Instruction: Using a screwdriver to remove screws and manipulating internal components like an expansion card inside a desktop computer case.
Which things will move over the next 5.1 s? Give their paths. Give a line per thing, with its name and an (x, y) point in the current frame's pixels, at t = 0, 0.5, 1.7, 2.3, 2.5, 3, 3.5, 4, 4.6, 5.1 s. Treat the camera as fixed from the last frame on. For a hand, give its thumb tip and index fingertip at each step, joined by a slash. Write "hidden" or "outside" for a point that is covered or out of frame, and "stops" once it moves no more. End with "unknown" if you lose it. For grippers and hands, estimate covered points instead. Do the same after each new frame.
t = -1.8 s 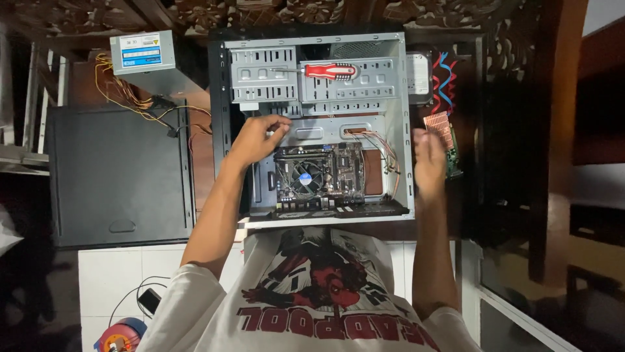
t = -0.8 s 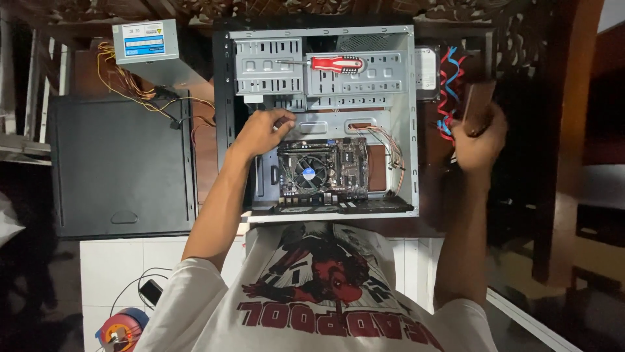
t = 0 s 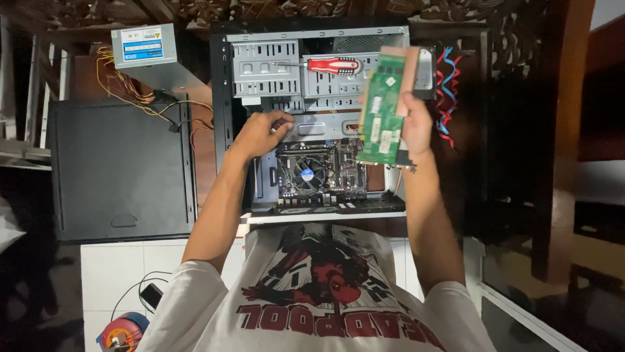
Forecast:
green graphics card with copper heatsink: (388, 108) (370, 118) (338, 154) (342, 158) stops
left hand: (287, 126)/(291, 123) (288, 127)/(292, 123) (344, 140)/(341, 129) (339, 147)/(336, 138) (338, 148)/(335, 139) (337, 150)/(334, 142) (337, 149)/(333, 142) (336, 152)/(335, 144) (337, 152)/(336, 131) (341, 156)/(339, 133)
right hand: (404, 85)/(375, 81) (396, 94)/(378, 92) (327, 152)/(344, 142) (322, 149)/(346, 137) (326, 152)/(351, 139) (324, 152)/(345, 134) (328, 158)/(343, 136) (330, 159)/(345, 137) (329, 161)/(343, 140) (330, 165)/(345, 136)

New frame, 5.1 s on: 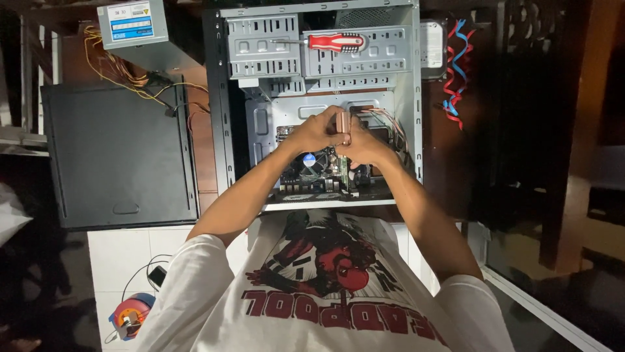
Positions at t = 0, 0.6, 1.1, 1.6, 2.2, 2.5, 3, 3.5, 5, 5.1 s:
left hand: (346, 138)/(343, 113) (343, 139)/(342, 116) (343, 139)/(346, 116) (341, 138)/(343, 114) (342, 138)/(343, 113) (343, 140)/(344, 116) (343, 138)/(341, 118) (347, 153)/(342, 116) (347, 206)/(340, 199) (346, 207)/(340, 198)
right hand: (335, 147)/(350, 117) (337, 147)/(349, 116) (332, 149)/(346, 113) (334, 152)/(348, 115) (343, 168)/(358, 154) (341, 170)/(355, 140) (341, 167)/(354, 133) (340, 167)/(355, 131) (345, 166)/(352, 132) (345, 168)/(353, 133)

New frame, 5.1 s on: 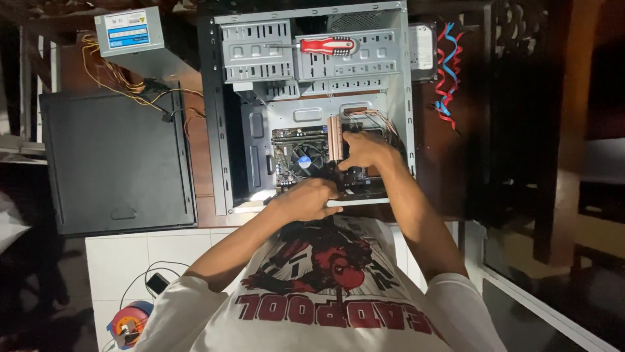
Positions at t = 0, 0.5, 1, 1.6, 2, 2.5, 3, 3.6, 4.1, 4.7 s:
small metal screw: hidden hidden hidden hidden hidden hidden hidden (314, 148) (307, 137) hidden
left hand: (339, 209)/(333, 201) (337, 208)/(334, 197) (337, 209)/(339, 190) (339, 206)/(343, 195) (339, 207)/(343, 195) (339, 208)/(341, 196) (341, 210)/(342, 194) (321, 151)/(328, 151) (304, 140)/(309, 138) (301, 136)/(304, 129)
right hand: (338, 171)/(346, 136) (335, 169)/(345, 134) (407, 107)/(402, 105) (425, 150)/(433, 143) (438, 140)/(442, 136) (442, 135)/(442, 133) (418, 135)/(418, 129) (317, 148)/(315, 144) (311, 141)/(310, 137) (332, 59)/(324, 33)

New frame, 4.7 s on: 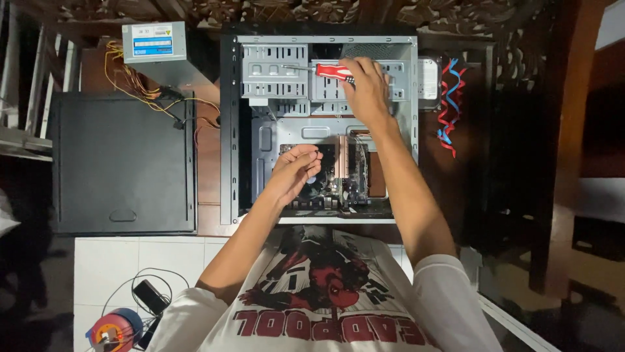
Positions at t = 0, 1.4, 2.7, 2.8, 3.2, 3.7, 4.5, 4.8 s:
red and white screwdriver: (328, 71) (373, 169) stops
right hand: (346, 86)/(341, 63) (386, 184)/(389, 164) (385, 183)/(397, 167) stops

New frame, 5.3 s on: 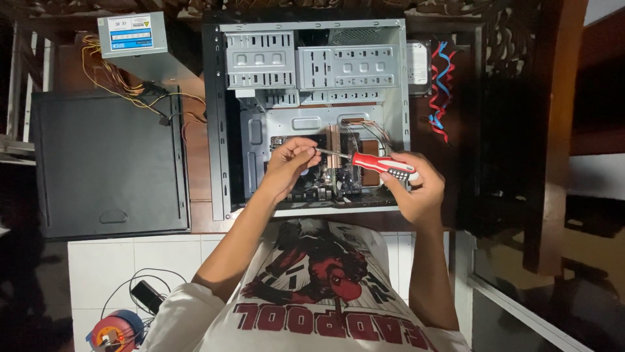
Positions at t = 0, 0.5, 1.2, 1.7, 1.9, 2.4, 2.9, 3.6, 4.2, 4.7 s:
red and white screwdriver: (367, 160) (371, 162) (390, 196) (385, 206) (379, 208) (372, 207) (368, 207) (366, 206) (363, 205) (358, 207)
left hand: (313, 150)/(316, 143) (303, 142)/(314, 139) (328, 226)/(336, 196) (326, 228)/(342, 204) (326, 228)/(340, 206) (326, 228)/(339, 207) (328, 227)/(340, 206) (329, 225)/(341, 205) (329, 226)/(342, 204) (327, 225)/(338, 212)
right hand: (379, 174)/(391, 158) (382, 175)/(396, 160) (403, 203)/(423, 186) (396, 212)/(411, 194) (393, 215)/(404, 198) (380, 214)/(388, 197) (375, 214)/(380, 196) (376, 216)/(381, 195) (367, 215)/(372, 193) (364, 221)/(357, 194)

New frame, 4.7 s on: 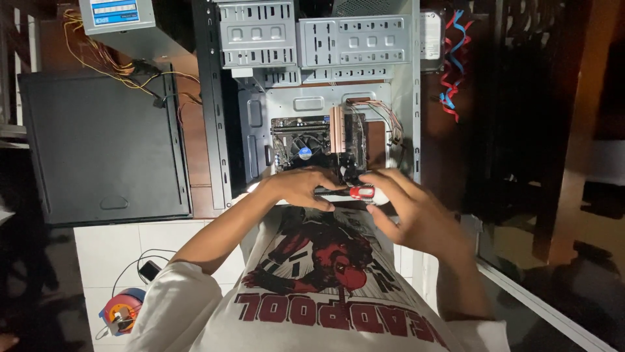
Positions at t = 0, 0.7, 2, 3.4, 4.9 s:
red and white screwdriver: (361, 193) (352, 198) (345, 199) stops
right hand: (367, 207)/(361, 179) (352, 211)/(343, 197) (341, 226)/(338, 188) (353, 213)/(341, 198) (356, 213)/(353, 193)

